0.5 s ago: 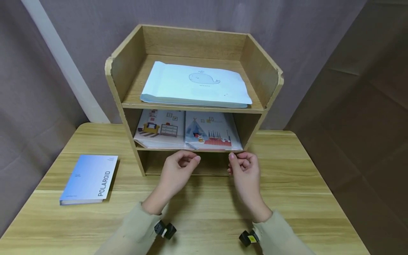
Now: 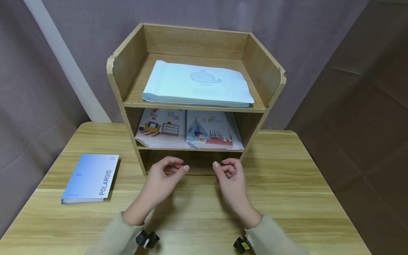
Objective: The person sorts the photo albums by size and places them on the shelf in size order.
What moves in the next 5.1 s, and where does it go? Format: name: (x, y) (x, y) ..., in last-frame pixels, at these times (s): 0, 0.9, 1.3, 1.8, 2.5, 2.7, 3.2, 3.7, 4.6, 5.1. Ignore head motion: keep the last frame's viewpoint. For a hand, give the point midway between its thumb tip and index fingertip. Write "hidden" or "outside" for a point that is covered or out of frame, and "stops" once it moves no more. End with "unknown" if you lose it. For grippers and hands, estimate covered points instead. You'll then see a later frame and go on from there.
small blue Polaroid photo album: (91, 178) (91, 178) (91, 178) (95, 176) (101, 184) (106, 186) (108, 186) (109, 186) (126, 197) (154, 198)
left hand: (193, 165) (145, 169) (118, 165) (99, 173) (105, 184) (106, 184) (101, 178) (103, 181) (121, 193) (148, 192)
right hand: (225, 163) (172, 181) (149, 182) (133, 178) (131, 182) (129, 183) (132, 184) (135, 186) (149, 186) (177, 185)

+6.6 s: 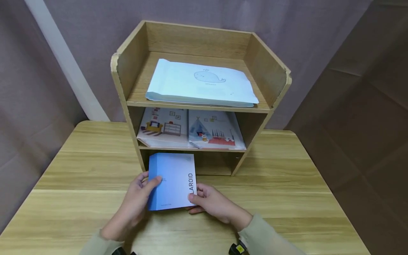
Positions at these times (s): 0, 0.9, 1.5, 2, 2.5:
small blue Polaroid photo album: (172, 181) (176, 168) (170, 168) (169, 165) (168, 159)
right hand: (195, 191) (197, 182) (189, 184) (187, 186) (186, 178)

